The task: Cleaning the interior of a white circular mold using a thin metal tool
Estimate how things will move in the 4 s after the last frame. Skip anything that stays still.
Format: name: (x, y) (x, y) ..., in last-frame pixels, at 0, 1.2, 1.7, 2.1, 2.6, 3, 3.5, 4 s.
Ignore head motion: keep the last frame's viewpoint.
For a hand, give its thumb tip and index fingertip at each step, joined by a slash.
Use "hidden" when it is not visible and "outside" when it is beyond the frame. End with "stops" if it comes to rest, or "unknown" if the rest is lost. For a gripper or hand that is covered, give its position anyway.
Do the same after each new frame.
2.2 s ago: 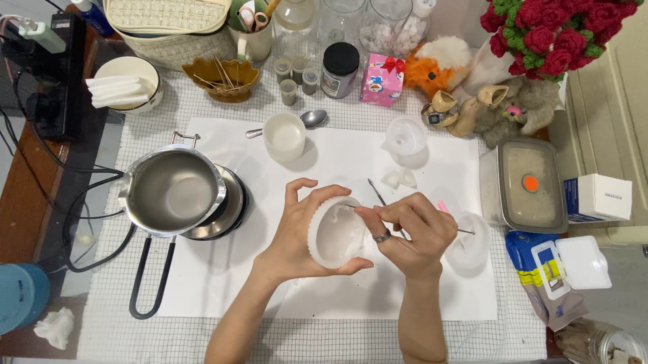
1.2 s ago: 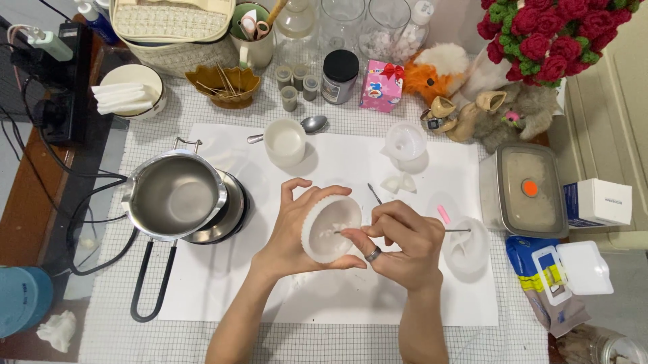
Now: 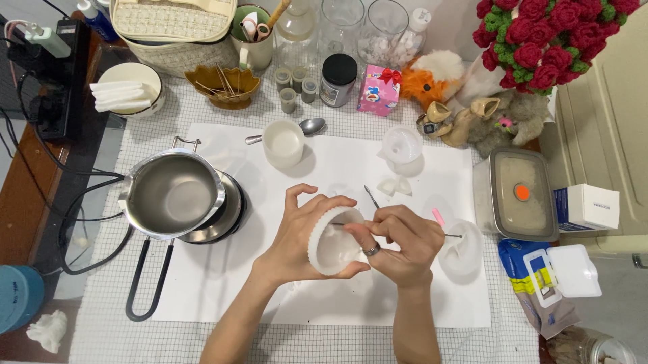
white ribbed circular mold: (336, 241) (329, 237) (319, 229) (327, 237) (330, 239) (329, 234) (319, 232) (325, 239)
left hand: (365, 266)/(356, 206) (361, 262)/(347, 201) (353, 258)/(335, 192) (355, 254)/(345, 202) (360, 255)/(351, 204) (358, 252)/(348, 196) (348, 245)/(337, 196) (356, 252)/(343, 202)
right hand: (352, 219)/(372, 234) (353, 210)/(371, 222) (337, 224)/(358, 231) (334, 230)/(362, 235) (354, 210)/(370, 223) (352, 215)/(372, 223) (335, 231)/(360, 239) (346, 219)/(365, 231)

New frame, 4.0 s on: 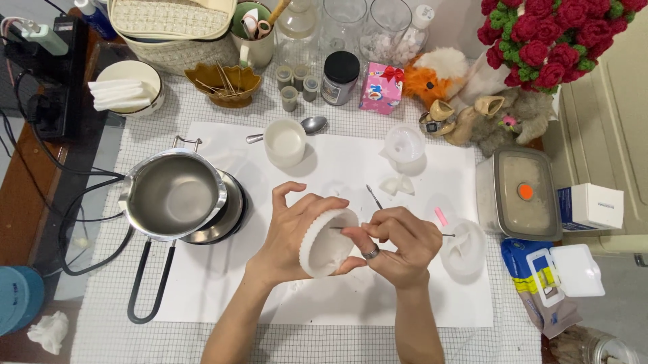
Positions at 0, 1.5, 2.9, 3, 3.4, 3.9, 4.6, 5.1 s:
white ribbed circular mold: (328, 243) (310, 218) (315, 231) (322, 235) (314, 230) (328, 240) (323, 243) (335, 249)
thin metal scraping tool: (393, 232) (381, 233) (384, 231) (391, 226) (381, 234) (394, 230) (390, 238) (408, 233)
left hand: (359, 256)/(346, 205) (338, 233)/(327, 185) (345, 252)/(335, 195) (355, 258)/(346, 199) (342, 244)/(334, 194) (361, 262)/(354, 204) (352, 259)/(348, 208) (365, 271)/(364, 215)
right hand: (349, 223)/(369, 235) (328, 226)/(350, 235) (332, 232)/(357, 238) (348, 217)/(366, 228) (331, 230)/(356, 242) (352, 217)/(373, 234) (339, 231)/(365, 248) (358, 220)/(381, 239)

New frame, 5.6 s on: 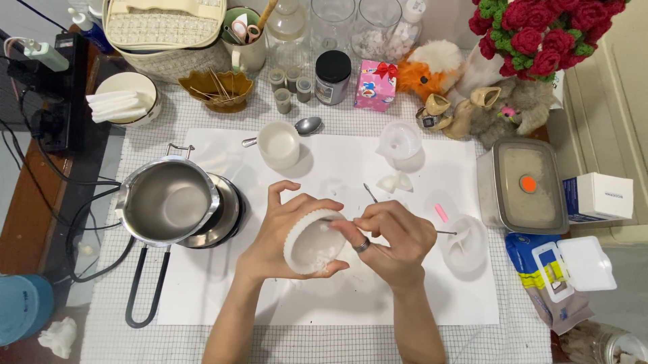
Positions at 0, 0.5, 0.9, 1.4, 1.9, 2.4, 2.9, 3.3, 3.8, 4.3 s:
left hand: (349, 265)/(341, 207) (339, 253)/(333, 202) (354, 259)/(347, 207) (344, 253)/(339, 202) (333, 246)/(331, 199) (348, 259)/(342, 207) (354, 269)/(350, 213) (342, 260)/(338, 202) (340, 259)/(336, 201) (353, 273)/(352, 211)
right hand: (340, 215)/(360, 231) (327, 227)/(353, 241) (342, 216)/(361, 232) (339, 214)/(360, 225) (326, 226)/(353, 237) (338, 220)/(362, 234) (348, 211)/(368, 230) (331, 222)/(358, 232) (329, 228)/(353, 239) (348, 214)/(362, 233)

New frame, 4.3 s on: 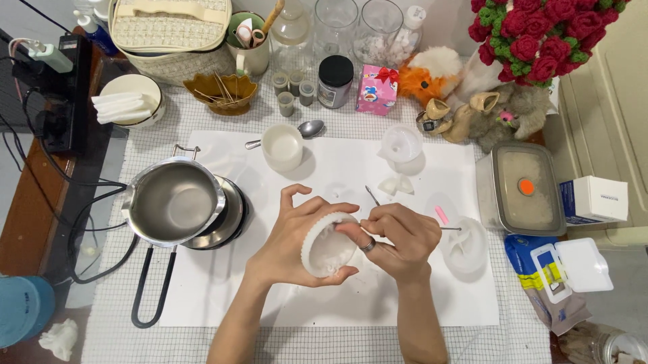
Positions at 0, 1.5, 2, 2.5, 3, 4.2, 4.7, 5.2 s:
white ribbed circular mold: (329, 245) (310, 231) (305, 226) (342, 228) (332, 229) (321, 220) (324, 221) (323, 227)
thin metal scraping tool: (397, 225) (381, 229) (384, 224) (410, 222) (401, 225) (377, 221) (390, 217) (410, 210)
left hand: (358, 273)/(358, 211) (337, 252)/(332, 197) (332, 240)/(322, 196) (360, 263)/(346, 174) (354, 250)/(349, 192) (348, 222)/(330, 184) (352, 233)/(332, 178) (352, 271)/(325, 171)
right hand: (353, 214)/(367, 234) (327, 231)/(352, 237) (329, 222)/(354, 232) (358, 209)/(377, 220) (352, 212)/(371, 223) (337, 207)/(353, 221) (359, 201)/(368, 209) (392, 200)/(400, 202)

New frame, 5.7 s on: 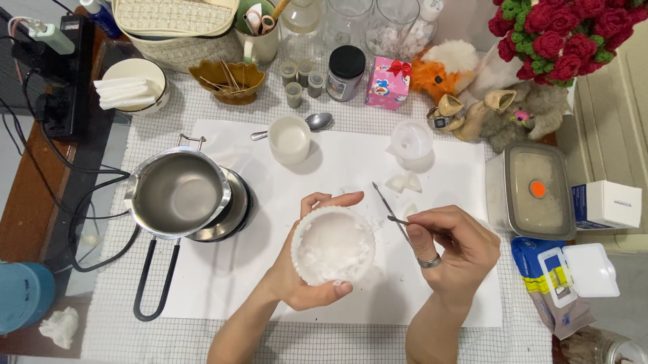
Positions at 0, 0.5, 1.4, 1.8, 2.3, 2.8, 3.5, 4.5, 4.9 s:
white ribbed circular mold: (333, 246) (349, 239) (344, 228) (328, 217) (325, 217) (353, 219) (334, 219) (315, 211) (323, 212)
thin metal scraping tool: (433, 230) (422, 234) (422, 226) (385, 240) (383, 235) (424, 221) (404, 222) (379, 232) (391, 221)
left hand: (345, 289)/(357, 208) (380, 283)/(366, 189) (370, 250)/(368, 192) (353, 234)/(346, 184) (344, 225)/(338, 171) (369, 245)/(364, 183) (358, 237)/(348, 185) (342, 222)/(330, 186) (354, 223)/(336, 186)
right hand: (411, 219)/(414, 223) (391, 220)/(405, 234) (375, 208)/(390, 222) (340, 228)/(353, 244) (340, 221)/(352, 238) (383, 201)/(391, 212) (365, 204)/(376, 215) (333, 224)/(347, 237) (349, 208)/(362, 222)

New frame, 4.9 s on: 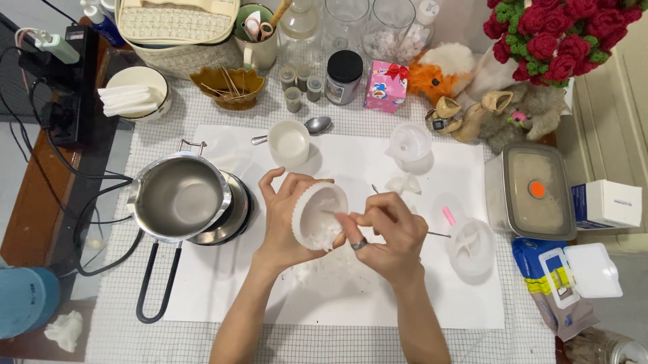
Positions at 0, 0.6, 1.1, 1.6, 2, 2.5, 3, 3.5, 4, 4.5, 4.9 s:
white ribbed circular mold: (320, 215) (321, 214) (325, 217) (331, 222) (319, 216) (319, 220) (324, 222) (337, 224) (322, 221) (315, 216) (327, 209)
thin metal scraping tool: (387, 223) (391, 223) (398, 219) (405, 215) (387, 229) (380, 231) (396, 225) (415, 218) (401, 221) (387, 225) (407, 223)
left hand: (351, 226)/(333, 190) (342, 218)/(327, 195) (356, 228)/(334, 203) (360, 232)/(340, 208) (347, 224)/(326, 201) (345, 220)/(327, 200) (354, 223)/(331, 203) (367, 232)/(347, 205) (352, 223)/(329, 202) (336, 203)/(318, 197) (345, 199)/(327, 194)
right hand: (345, 211)/(359, 225) (348, 213)/(361, 224) (355, 203)/(370, 216) (364, 200)/(376, 211) (333, 225)/(353, 234) (332, 225)/(353, 238) (352, 212)/(370, 226) (370, 201)/(386, 216) (353, 208)/(370, 220) (338, 210)/(357, 228) (353, 205)/(372, 218)

